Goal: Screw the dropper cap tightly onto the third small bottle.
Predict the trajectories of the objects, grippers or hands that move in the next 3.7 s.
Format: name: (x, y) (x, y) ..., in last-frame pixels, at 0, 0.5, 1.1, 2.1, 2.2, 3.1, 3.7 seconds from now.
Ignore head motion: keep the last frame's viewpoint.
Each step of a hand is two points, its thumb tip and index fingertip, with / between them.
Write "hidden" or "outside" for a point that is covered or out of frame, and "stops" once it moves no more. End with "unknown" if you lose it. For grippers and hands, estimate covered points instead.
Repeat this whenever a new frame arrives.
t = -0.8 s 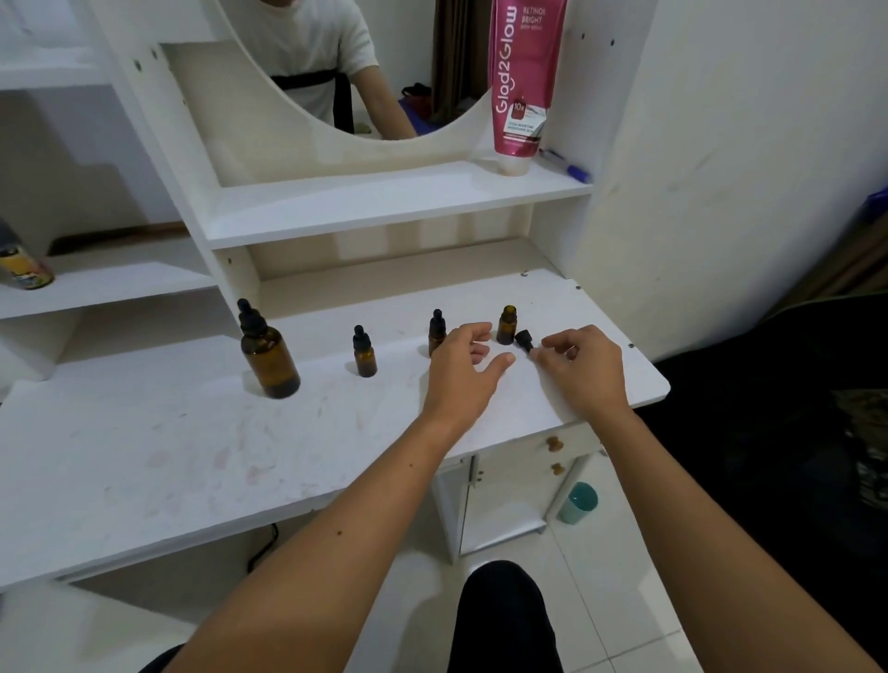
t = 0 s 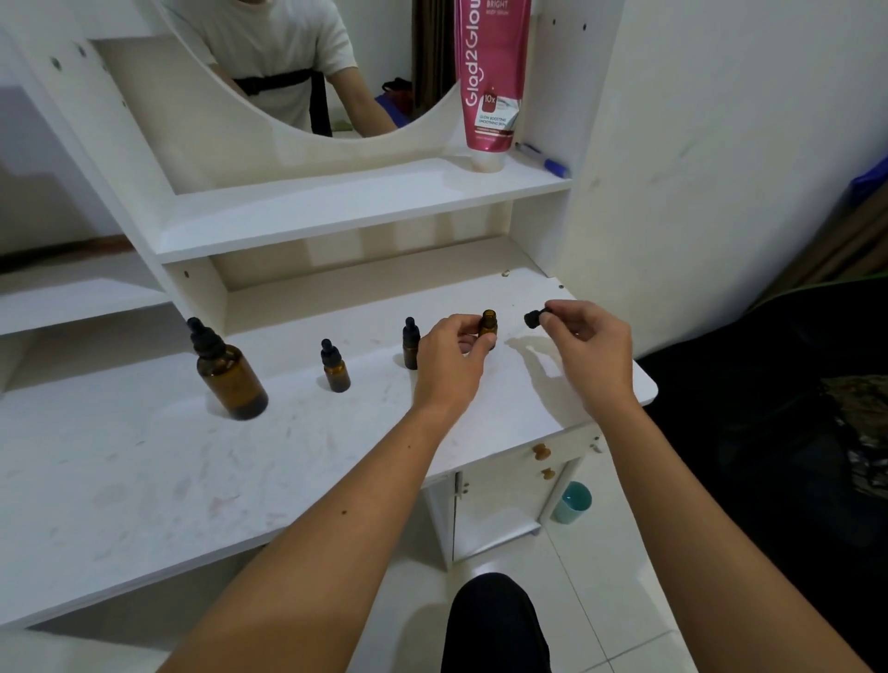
small black dropper cap: (534, 318) (502, 293) (488, 312) stops
right hand: (548, 319)/(549, 308) (516, 295)/(509, 281) (500, 306)/(499, 294) (497, 309)/(491, 298) (492, 314)/(488, 305) (490, 319)/(491, 310) (487, 319)/(498, 301)

